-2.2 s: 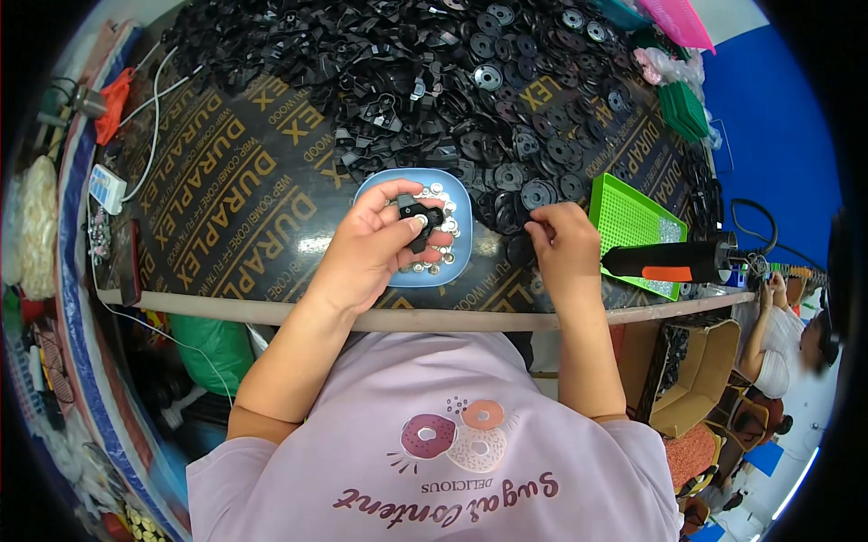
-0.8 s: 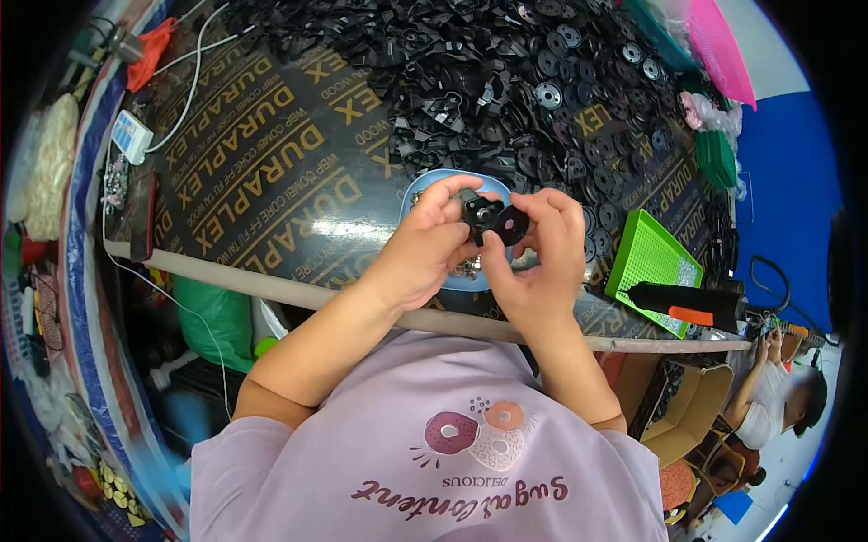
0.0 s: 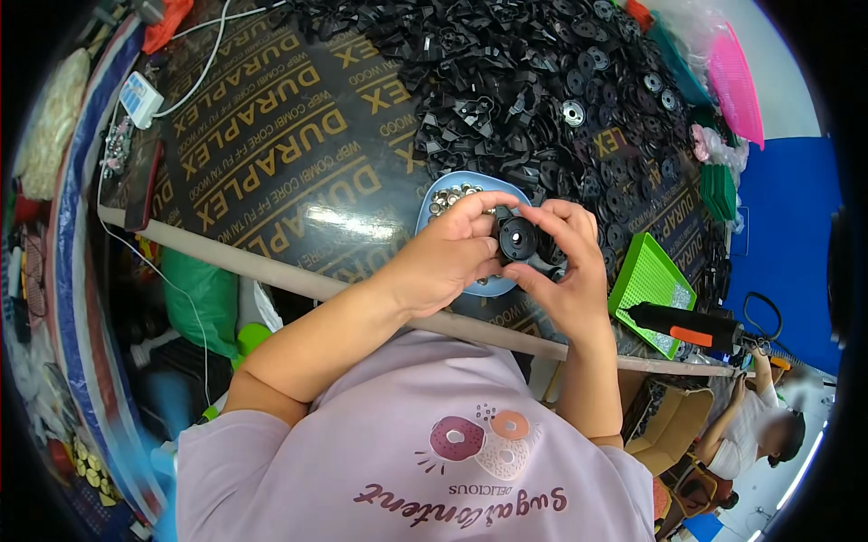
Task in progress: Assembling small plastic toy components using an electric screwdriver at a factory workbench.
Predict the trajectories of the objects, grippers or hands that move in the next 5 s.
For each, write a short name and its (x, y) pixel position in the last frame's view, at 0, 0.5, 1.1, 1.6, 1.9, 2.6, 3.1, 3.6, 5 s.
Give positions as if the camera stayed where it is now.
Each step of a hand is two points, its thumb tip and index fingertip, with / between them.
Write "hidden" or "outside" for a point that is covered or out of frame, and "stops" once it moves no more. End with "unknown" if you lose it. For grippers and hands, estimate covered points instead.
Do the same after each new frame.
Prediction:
black plastic disc: (517, 237) (514, 242) (415, 198) (282, 104) (285, 103) (296, 102) stops
black plastic bracket: hidden hidden hidden hidden hidden (433, 184) (477, 207) (494, 212) (489, 199)
small silver metal bushing: hidden hidden hidden hidden hidden hidden (499, 219) (516, 216) (505, 222)
left hand: (506, 240)/(515, 203) (499, 252)/(516, 210) (417, 209)/(424, 181) (286, 104)/(280, 87) (361, 107)/(353, 80) (438, 169)/(443, 159) (493, 195)/(495, 189) (499, 224)/(500, 219) (490, 227)/(493, 221)
right hand: (511, 272)/(528, 209) (504, 268)/(524, 222) (480, 271)/(512, 216) (529, 196)/(550, 176) (534, 178)/(551, 173) (506, 243)/(508, 236) (510, 225)/(506, 220) (528, 214)/(513, 214) (517, 223)/(507, 221)

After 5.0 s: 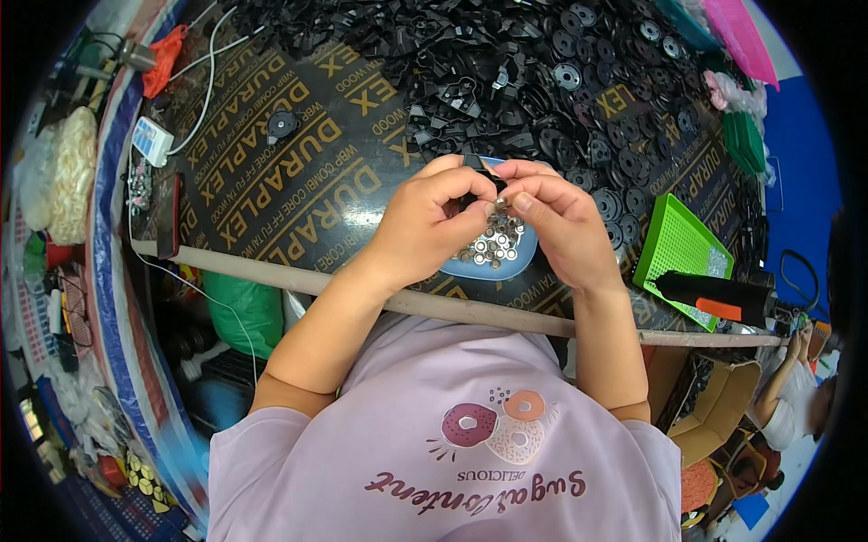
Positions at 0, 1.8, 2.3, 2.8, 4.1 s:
black plastic bracket: (481, 180) (465, 198) (468, 193) (484, 198) (493, 208)
black plastic disc: hidden hidden (584, 156) (547, 181) (513, 213)
small silver metal bushing: (500, 202) (468, 198) (470, 194) (487, 198) hidden
left hand: (487, 209)/(489, 202) (465, 200)/(469, 172) (464, 191)/(473, 166) (477, 201)/(492, 165) (481, 183)/(503, 168)
right hand: (513, 200)/(503, 200) (523, 185)/(528, 182) (567, 173)/(577, 133) (541, 205)/(551, 157) (513, 244)/(516, 188)

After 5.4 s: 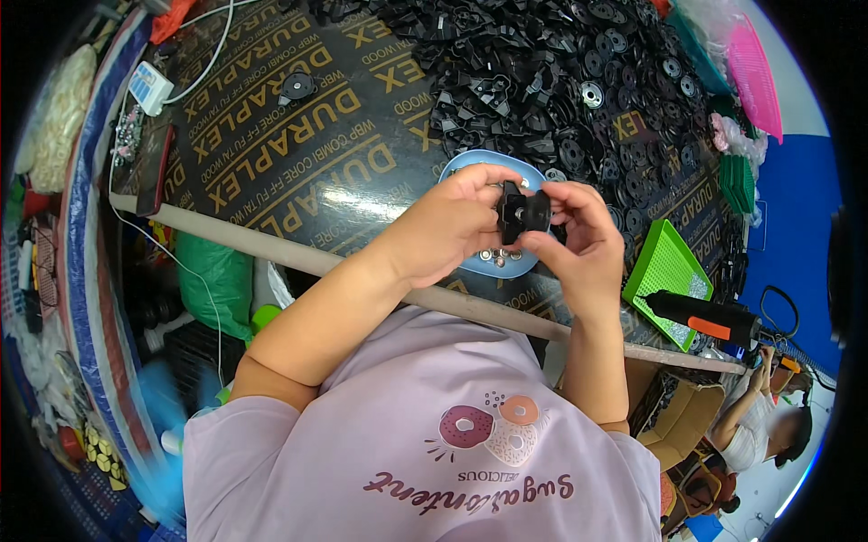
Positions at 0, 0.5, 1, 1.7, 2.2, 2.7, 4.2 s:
black plastic bracket: (511, 213) (523, 212) (519, 213) (291, 125) (284, 122) (278, 119) (278, 119)
black plastic disc: (538, 213) (610, 210) (536, 218) hidden hidden hidden hidden
black plastic bracket: hidden hidden hidden hidden hidden (448, 133) (509, 170)
left hand: (510, 203)/(524, 182) (510, 211)/(531, 177) (520, 215)/(537, 185) (312, 137)/(309, 115) (358, 113)/(343, 95) (457, 131)/(448, 119) (507, 197)/(517, 138)
right hand: (522, 241)/(546, 185) (649, 230)/(590, 183) (516, 248)/(546, 197) (520, 236)/(545, 197) (516, 232)/(520, 200) (524, 215)/(523, 213) (533, 182)/(526, 180)

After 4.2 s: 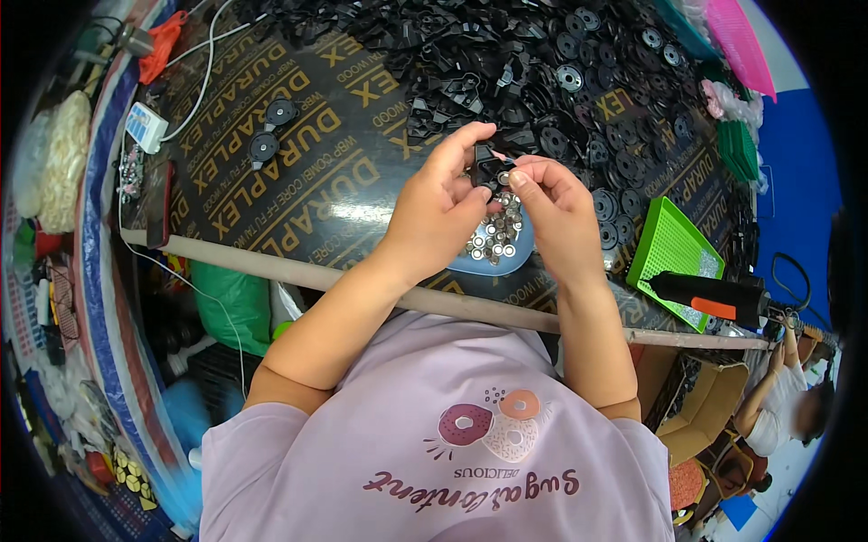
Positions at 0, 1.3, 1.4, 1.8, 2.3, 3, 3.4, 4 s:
black plastic bracket: (488, 167) (483, 189) (486, 190) (506, 205) (505, 208) (507, 213) (505, 196) (504, 198)
black plastic disc: hidden (569, 148) (565, 148) (586, 156) (545, 192) (532, 199) (522, 196) (516, 196)
small silver metal bushing: (505, 178) (484, 189) (487, 190) (507, 201) hidden hidden hidden hidden
left hand: (490, 194)/(493, 134) (477, 189)/(489, 155) (476, 190)/(490, 155) (499, 185)/(518, 180) (509, 190)/(518, 191) (507, 194)/(517, 190) (499, 194)/(507, 159) (498, 195)/(507, 160)
right hand: (517, 175)/(510, 175) (557, 154)/(564, 117) (559, 156)/(561, 120) (577, 163)/(578, 138) (556, 193)/(564, 187) (552, 210)/(554, 199) (536, 195)/(537, 175) (523, 220)/(537, 174)

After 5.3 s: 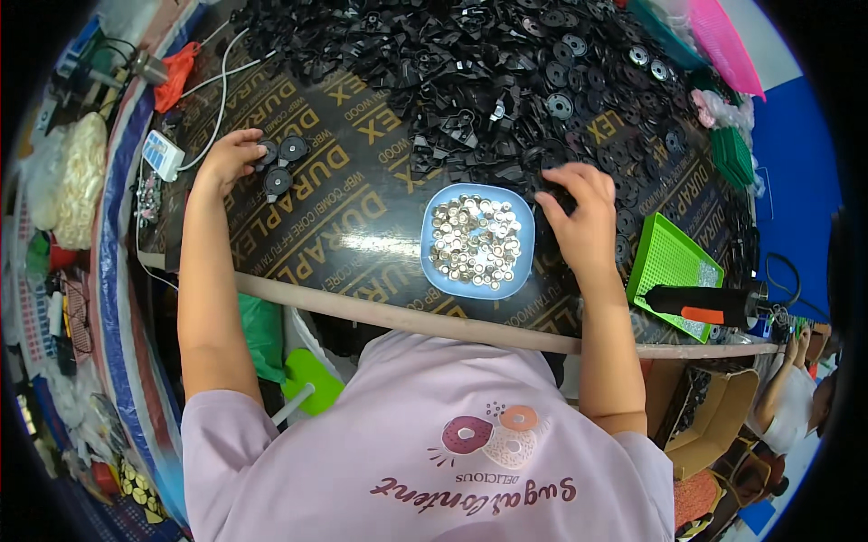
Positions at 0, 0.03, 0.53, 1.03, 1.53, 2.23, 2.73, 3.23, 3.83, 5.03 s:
black plastic bracket: hidden hidden (548, 145) (508, 170) (455, 173) (464, 190) (488, 198) (491, 203) (470, 212) (473, 205)
small silver metal bushing: hidden hidden hidden hidden hidden hidden (512, 209) (501, 208) hidden (475, 203)
left hand: (262, 148)/(261, 135) (264, 145)/(261, 134) (430, 164)/(428, 135) (499, 177)/(499, 153) (453, 173)/(451, 157) (466, 200)/(476, 178) (484, 217)/(487, 172) (493, 224)/(493, 180) (468, 208)/(475, 184) (462, 215)/(476, 173)
right hand: (545, 200)/(552, 176) (542, 198)/(544, 174) (558, 152)/(557, 144) (532, 184)/(523, 177) (510, 229)/(507, 227) (505, 235)/(505, 230) (519, 209)/(512, 205) (505, 209)/(514, 207) (556, 156)/(555, 141) (576, 195)/(582, 204)

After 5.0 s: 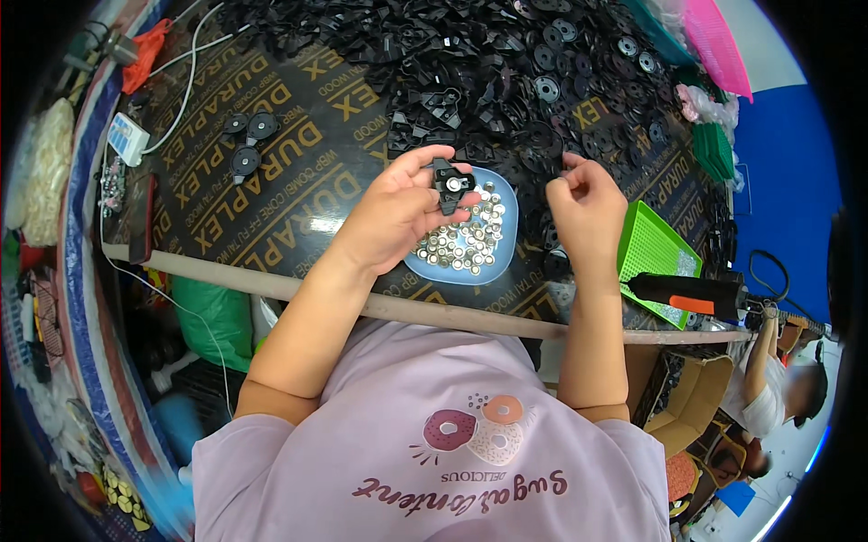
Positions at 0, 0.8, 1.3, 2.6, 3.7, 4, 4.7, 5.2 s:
black plastic disc: hidden (551, 167) (541, 160) (463, 191) (211, 164) (212, 162) stops
black plastic bracket: hidden hidden hidden hidden hidden hidden (451, 162) (467, 182)
left hand: (440, 195)/(455, 152) (446, 196)/(463, 154) (449, 195)/(465, 156) (466, 196)/(474, 158) (209, 161)/(202, 151) (237, 125)/(221, 116) (444, 159)/(444, 134) (465, 188)/(473, 151)
right hand: (558, 177)/(564, 186) (537, 173)/(541, 152) (536, 161)/(534, 144) (475, 209)/(480, 166) (473, 224)/(475, 206) (469, 205)/(469, 202) (489, 183)/(480, 183) (480, 185)/(479, 188)

